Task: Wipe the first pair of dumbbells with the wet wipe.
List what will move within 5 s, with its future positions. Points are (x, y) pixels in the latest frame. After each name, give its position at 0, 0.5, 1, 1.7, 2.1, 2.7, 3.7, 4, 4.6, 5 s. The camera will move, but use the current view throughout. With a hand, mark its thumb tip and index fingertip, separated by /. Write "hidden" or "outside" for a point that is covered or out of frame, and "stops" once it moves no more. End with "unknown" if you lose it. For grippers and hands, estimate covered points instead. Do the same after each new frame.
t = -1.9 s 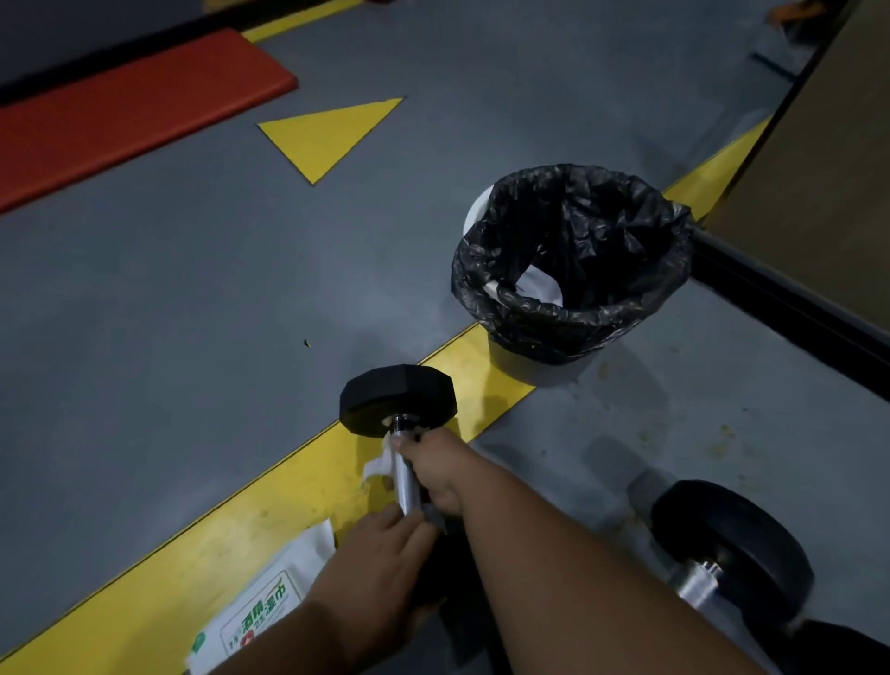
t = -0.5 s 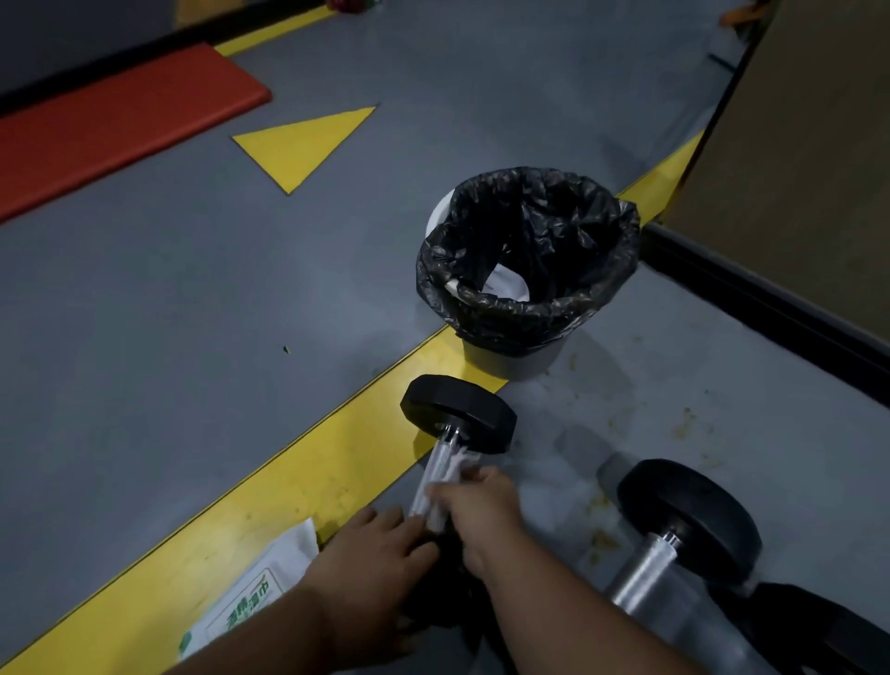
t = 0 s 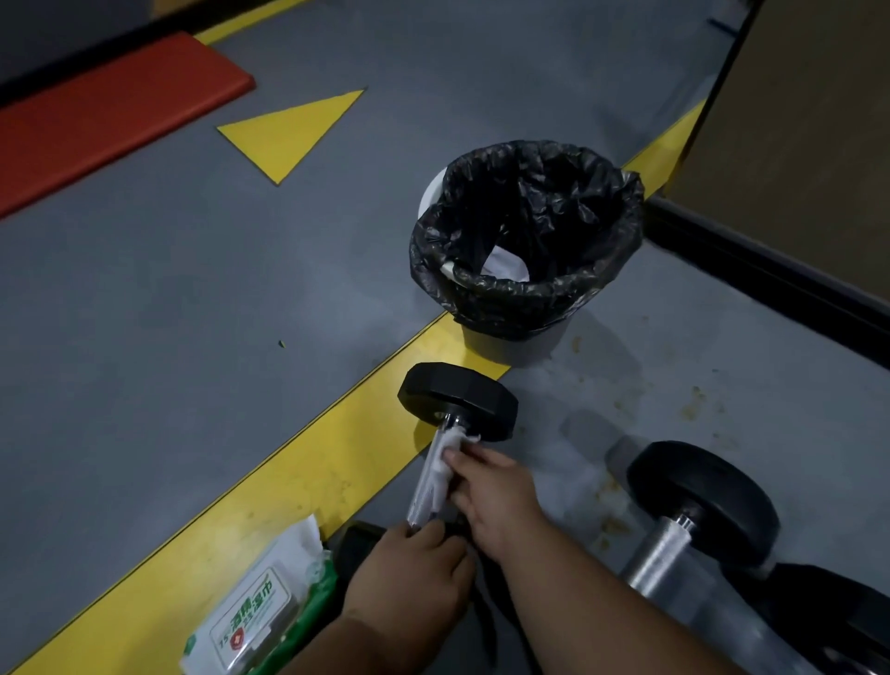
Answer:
white wet wipe: (448, 457) (402, 485) (469, 461) (441, 482) (436, 450) (398, 495) (409, 450) (404, 437) (409, 504) (409, 518)
black dumbbell with faceted heads: (432, 477) (408, 464) (449, 486) (432, 487) (431, 493) (399, 481) stops
left hand: (453, 584)/(448, 583) (415, 607)/(407, 560) (471, 613)/(462, 575) (441, 629)/(434, 577) (472, 604)/(473, 559) (426, 640)/(421, 566) (441, 621)/(415, 567) (436, 614)/(412, 563) (444, 634)/(411, 523) (440, 626)/(404, 525)
right hand: (442, 457)/(444, 448) (383, 470)/(390, 482) (467, 445)/(471, 450) (434, 463)/(426, 488) (439, 453)/(430, 463) (387, 478)/(397, 497) (400, 421)/(393, 441) (402, 423)/(403, 436) (385, 524)/(391, 529) (395, 546)/(386, 550)

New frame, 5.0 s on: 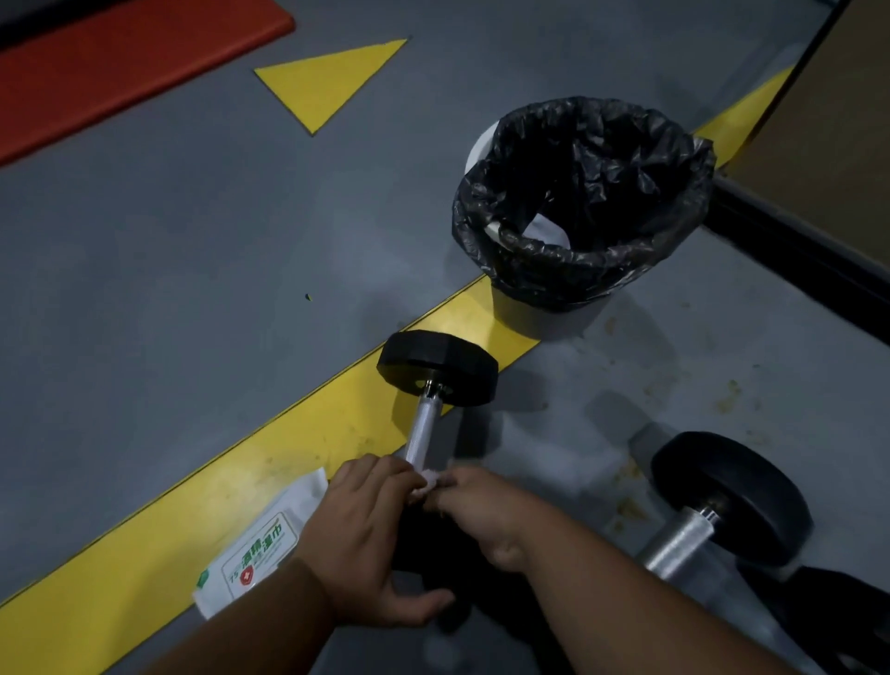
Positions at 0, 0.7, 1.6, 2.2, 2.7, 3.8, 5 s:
white wet wipe: (428, 480) hidden (405, 453) (432, 450) (440, 427) (429, 447) (367, 484)
black dumbbell with faceted heads: (420, 441) (419, 443) (420, 444) (433, 449) (429, 449) (436, 455) (372, 453)
left hand: (453, 587)/(423, 487) (446, 594)/(422, 514) (459, 523)/(461, 482) (469, 584)/(460, 541) (462, 593)/(447, 546) (483, 528)/(478, 493) (395, 582)/(377, 516)
right hand: (412, 506)/(404, 508) (399, 486)/(406, 486) (408, 426)/(408, 448) (437, 445)/(433, 452) (456, 462)/(427, 429) (460, 472)/(418, 447) (413, 504)/(361, 509)

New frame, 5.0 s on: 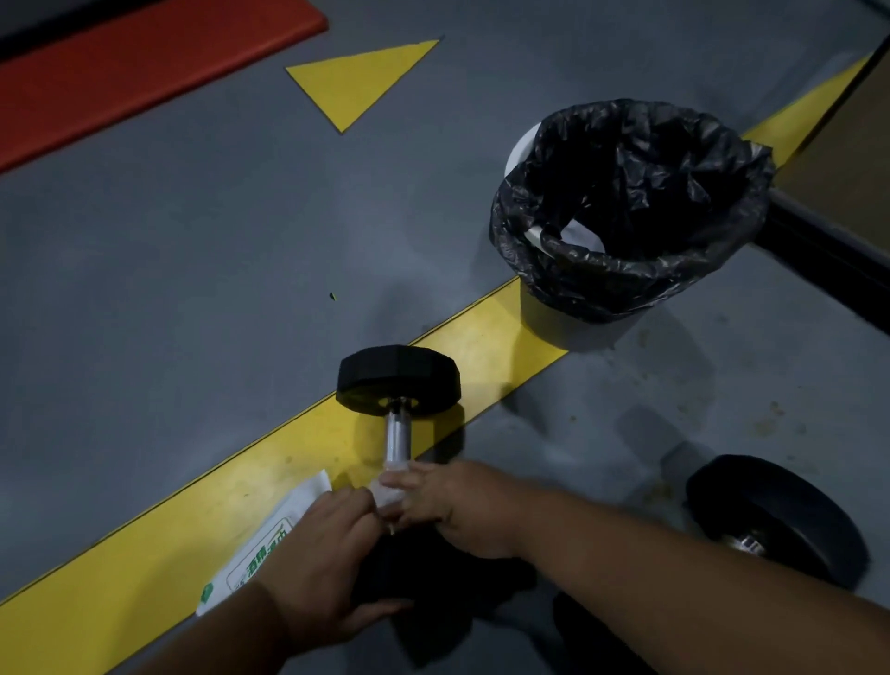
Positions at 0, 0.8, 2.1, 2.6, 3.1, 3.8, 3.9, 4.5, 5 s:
white wet wipe: (389, 490) (392, 422) (386, 438) (418, 436) (419, 479) (387, 460) (396, 466) (402, 431) (417, 476)
left hand: (418, 595)/(402, 525) (472, 592)/(444, 539) (471, 586)/(432, 541) (469, 582)/(427, 542) (468, 593)/(464, 533) (455, 607)/(467, 533) (461, 594)/(465, 524) (460, 593)/(447, 545) (475, 598)/(464, 546)
right hand: (436, 513)/(383, 515) (441, 461)/(388, 434) (403, 473)/(387, 439) (417, 425)/(401, 419) (429, 485)/(408, 484) (419, 498)/(385, 460) (430, 507)/(393, 469) (422, 454)/(395, 429) (412, 474)/(400, 470)

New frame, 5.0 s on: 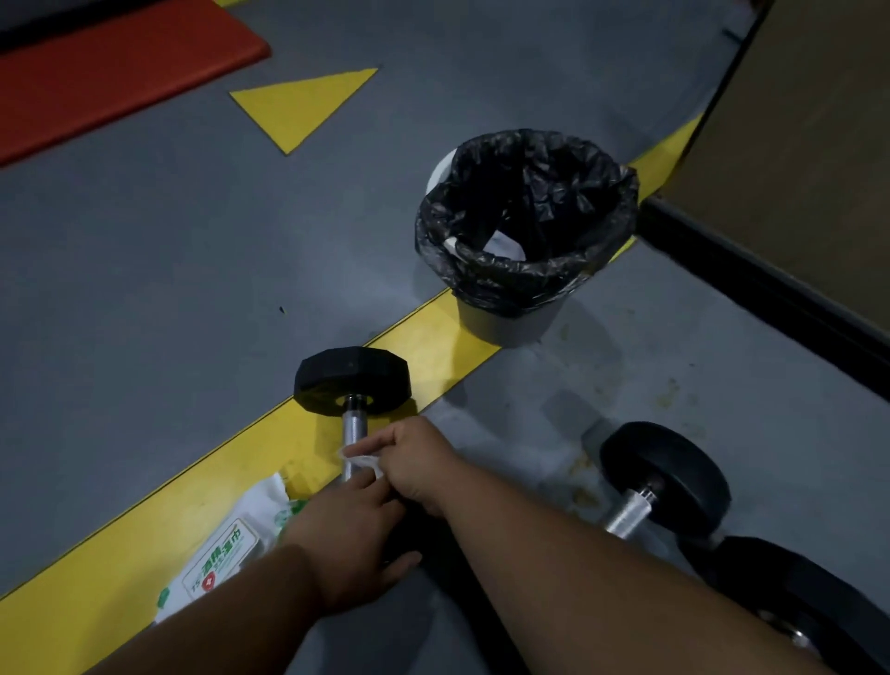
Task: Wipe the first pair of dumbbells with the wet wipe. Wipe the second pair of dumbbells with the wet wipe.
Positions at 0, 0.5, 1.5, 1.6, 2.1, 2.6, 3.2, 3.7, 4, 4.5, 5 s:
white wet wipe: (363, 462) (554, 431) (597, 536) (596, 513) (663, 521) (654, 524) (618, 495) (604, 505) (616, 490) (602, 481) (593, 499)
small black dumbbell with round heads: (620, 526) (620, 526) (621, 536) (618, 533) (621, 554) (625, 559) (614, 543) (605, 534) (602, 536) (586, 520) (584, 524)
left hand: (417, 562)/(409, 522) outside/(628, 546) outside/(588, 620) outside/(584, 594) (577, 635)/(590, 581) outside/(604, 601) outside/(589, 621) (551, 658)/(600, 609) (565, 653)/(595, 602) (551, 651)/(569, 582) (543, 631)/(566, 584)
right hand: (359, 461)/(347, 458) (607, 442)/(549, 431) (609, 597)/(581, 565) (622, 572)/(590, 524) (705, 559)/(652, 514) (707, 593)/(654, 507) (663, 549)/(615, 504) (624, 562)/(600, 515) (652, 547)/(612, 489) (635, 544)/(598, 480) (615, 537)/(592, 504)

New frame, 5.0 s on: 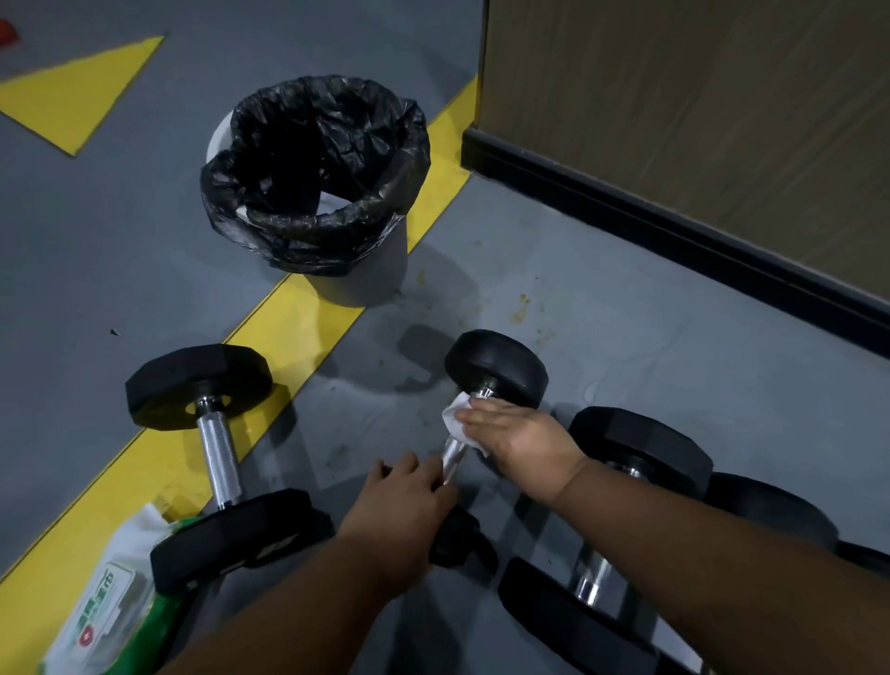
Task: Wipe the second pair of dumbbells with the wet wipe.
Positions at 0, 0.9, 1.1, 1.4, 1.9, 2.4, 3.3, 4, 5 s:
white wet wipe: (463, 420) (452, 447) (455, 420) (444, 411) (445, 409) (432, 425) (408, 442) (409, 452) (400, 425)
small black dumbbell with round heads: (456, 444) (463, 440) (458, 443) (452, 441) (450, 443) (445, 441) (423, 440) (413, 443) (413, 444)
left hand: (433, 547)/(448, 500) (484, 586)/(511, 514) (495, 579)/(505, 513) (481, 568)/(497, 500) (473, 572)/(491, 519) (492, 543)/(484, 496) (474, 549)/(472, 470) (467, 571)/(474, 496) (448, 571)/(460, 518)
right hand: (488, 446)/(462, 425) (476, 465)/(458, 452) (479, 440)/(453, 416) (476, 431)/(442, 410) (474, 427)/(441, 401) (461, 442)/(430, 415) (435, 450)/(404, 433) (435, 475)/(405, 455) (421, 451)/(411, 451)

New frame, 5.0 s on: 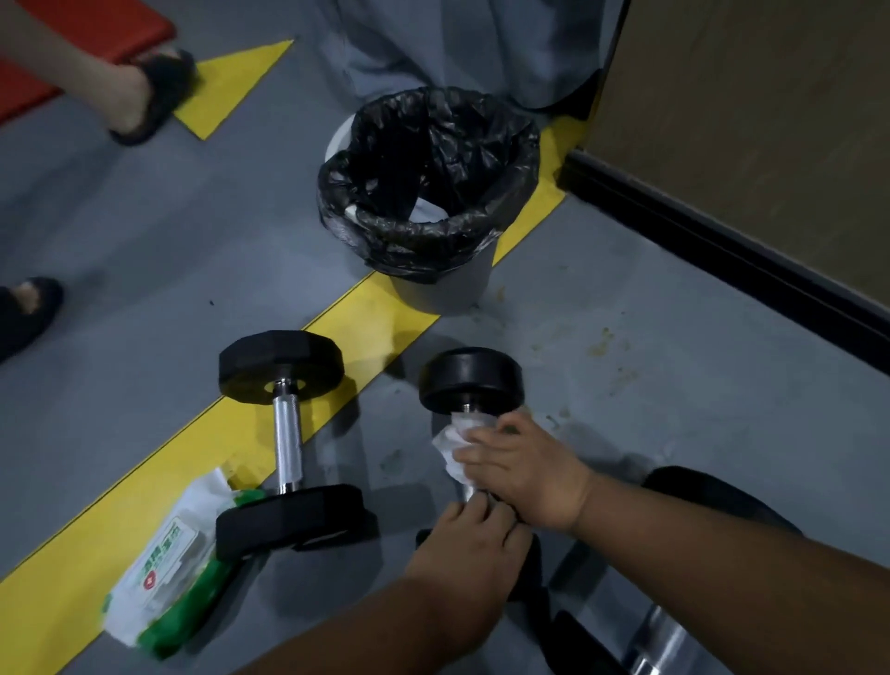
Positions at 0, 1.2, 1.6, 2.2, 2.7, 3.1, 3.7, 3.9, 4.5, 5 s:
white wet wipe: (460, 444) (422, 432) (423, 442) (417, 478) (418, 477) (420, 477) (393, 451) (392, 477) (384, 448) (390, 466)
small black dumbbell with round heads: (471, 466) (443, 468) (440, 468) (428, 467) (422, 467) (418, 464) (399, 474) (393, 472) stops
left hand: (491, 609)/(510, 555) (482, 598)/(485, 532) (476, 607)/(489, 530) (462, 558)/(460, 516) (458, 562)/(474, 539) (450, 597)/(449, 541) (439, 618)/(432, 548) (433, 621)/(438, 529) (450, 600)/(448, 529) (446, 605)/(439, 528)
right hand: (478, 474)/(468, 472) (476, 475)/(432, 456) (470, 484)/(437, 472) (450, 496)/(414, 482) (447, 505)/(406, 489) (449, 529)/(404, 508) (430, 469)/(386, 454) (431, 506)/(382, 494) (417, 449)/(376, 428) (423, 480)/(375, 465)

